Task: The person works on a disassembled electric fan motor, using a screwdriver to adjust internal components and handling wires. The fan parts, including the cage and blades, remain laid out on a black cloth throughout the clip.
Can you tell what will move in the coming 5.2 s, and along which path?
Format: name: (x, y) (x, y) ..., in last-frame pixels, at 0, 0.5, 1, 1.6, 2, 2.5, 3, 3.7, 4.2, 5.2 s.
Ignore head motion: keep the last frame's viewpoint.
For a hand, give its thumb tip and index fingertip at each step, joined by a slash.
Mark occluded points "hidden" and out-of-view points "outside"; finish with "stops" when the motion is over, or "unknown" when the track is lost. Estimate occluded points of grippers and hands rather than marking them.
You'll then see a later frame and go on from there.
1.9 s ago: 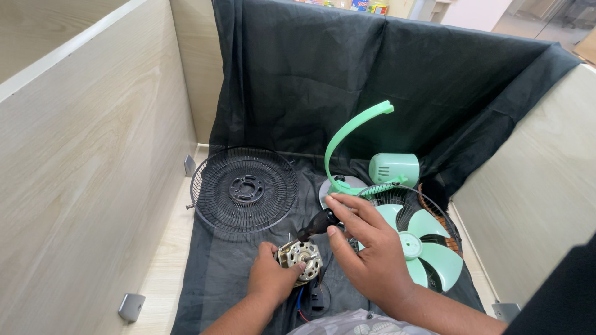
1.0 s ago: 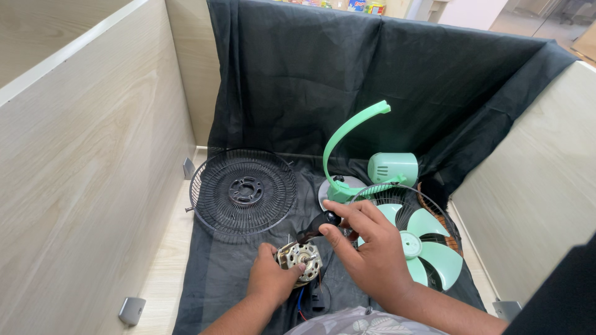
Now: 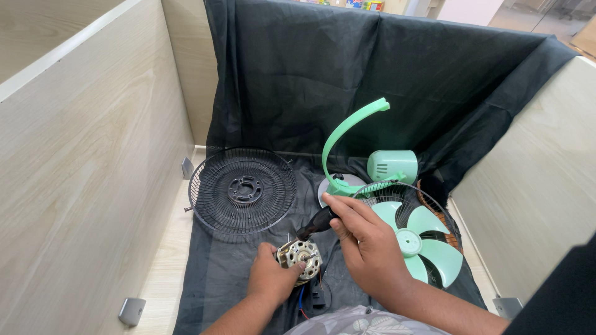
metal fan motor: (299, 262) (293, 260) (294, 262) (308, 258) (310, 258) (308, 259) (309, 260) (311, 261) (308, 260) (325, 268)
black-handled screwdriver: (316, 223) (308, 231) (304, 237) (350, 263) (352, 264) (355, 265) (357, 266) (361, 269) (357, 267) (349, 278)
left hand: (301, 264)/(273, 250) (294, 264)/(269, 256) (298, 262)/(272, 257) (318, 266)/(291, 242) (317, 269)/(296, 238) (317, 269)/(294, 238) (319, 274)/(294, 245) (320, 275)/(297, 242) (318, 272)/(296, 242) (330, 293)/(318, 252)
right hand: (332, 223)/(325, 195) (314, 239)/(319, 212) (314, 244)/(314, 219) (356, 280)/(341, 261) (361, 279)/(346, 251) (359, 279)/(364, 268) (362, 277)/(355, 258) (369, 282)/(365, 264) (360, 276)/(355, 258) (354, 292)/(348, 268)

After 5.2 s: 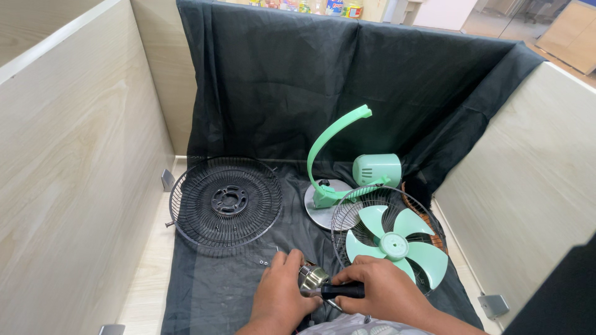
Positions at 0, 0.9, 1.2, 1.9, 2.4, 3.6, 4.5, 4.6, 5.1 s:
black-handled screwdriver: (335, 290) (345, 274) (346, 274) (352, 275) (351, 275) (348, 277) (347, 279) (349, 282) (353, 281)
left hand: (317, 306)/(303, 265) (313, 289)/(288, 257) (309, 268)/(290, 260) (299, 266)/(288, 265) (295, 261)/(287, 257) (295, 267)/(287, 260) (312, 283)/(291, 261) stops
right hand: (341, 304)/(333, 280) (347, 285)/(346, 265) (347, 285)/(344, 265) (353, 285)/(350, 267) (357, 286)/(352, 267) (361, 284)/(355, 278) (356, 286)/(348, 282) (354, 281)/(352, 292) (357, 292)/(350, 272)

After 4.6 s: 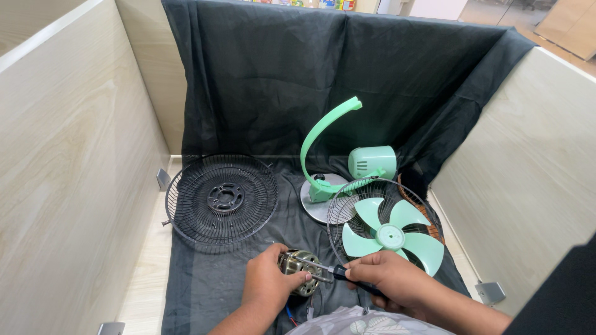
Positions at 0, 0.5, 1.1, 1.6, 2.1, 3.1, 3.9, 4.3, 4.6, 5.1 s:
metal fan motor: (299, 272) (302, 274) (301, 273) (302, 273) (300, 272) (299, 271) (276, 266) (277, 275) stops
black-handled screwdriver: (345, 274) (347, 274) (349, 281) (347, 277) (350, 282) (342, 289) (353, 285) (352, 293) (349, 293) (347, 293)
left hand: (308, 277)/(288, 254) (311, 280)/(287, 258) (311, 281)/(286, 259) (313, 281)/(286, 259) (313, 279)/(289, 257) (311, 278)/(282, 253) (281, 267)/(246, 257) (281, 277)/(263, 279) (287, 281)/(259, 290) (256, 264)/(257, 250)
right hand: (349, 273)/(348, 285) (351, 284)/(345, 265) (348, 276)/(354, 290) (343, 282)/(353, 287) (339, 267)/(350, 293) (337, 282)/(342, 303) (357, 301)/(353, 280) (357, 310)/(352, 284) (350, 310)/(348, 284) (353, 308)/(346, 284)

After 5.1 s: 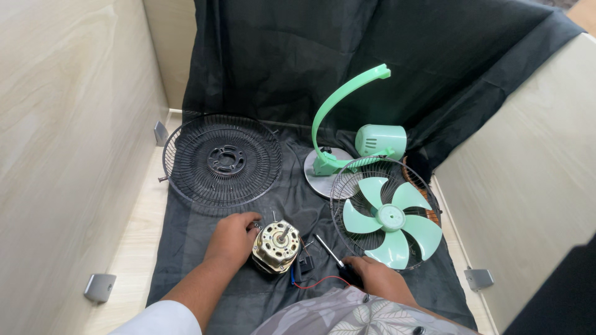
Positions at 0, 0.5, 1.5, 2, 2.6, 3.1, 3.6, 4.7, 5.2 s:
long thin metal screw: hidden hidden hidden hidden hidden hidden (253, 215) (320, 205) (319, 224)
left hand: (256, 231)/(259, 217) (262, 230)/(263, 226) (256, 224)/(259, 210) (265, 194)/(265, 197) (279, 225)/(281, 226) (262, 228)/(254, 216) (251, 217)/(242, 217) (323, 213)/(316, 220) (293, 286)/(264, 238)
right hand: (351, 283)/(345, 260) (351, 282)/(344, 260) (351, 280)/(345, 261) (351, 280)/(344, 261) (353, 281)/(346, 261) (351, 282)/(343, 257) (350, 283)/(343, 253) (327, 209)/(318, 205) (327, 222)/(322, 219)

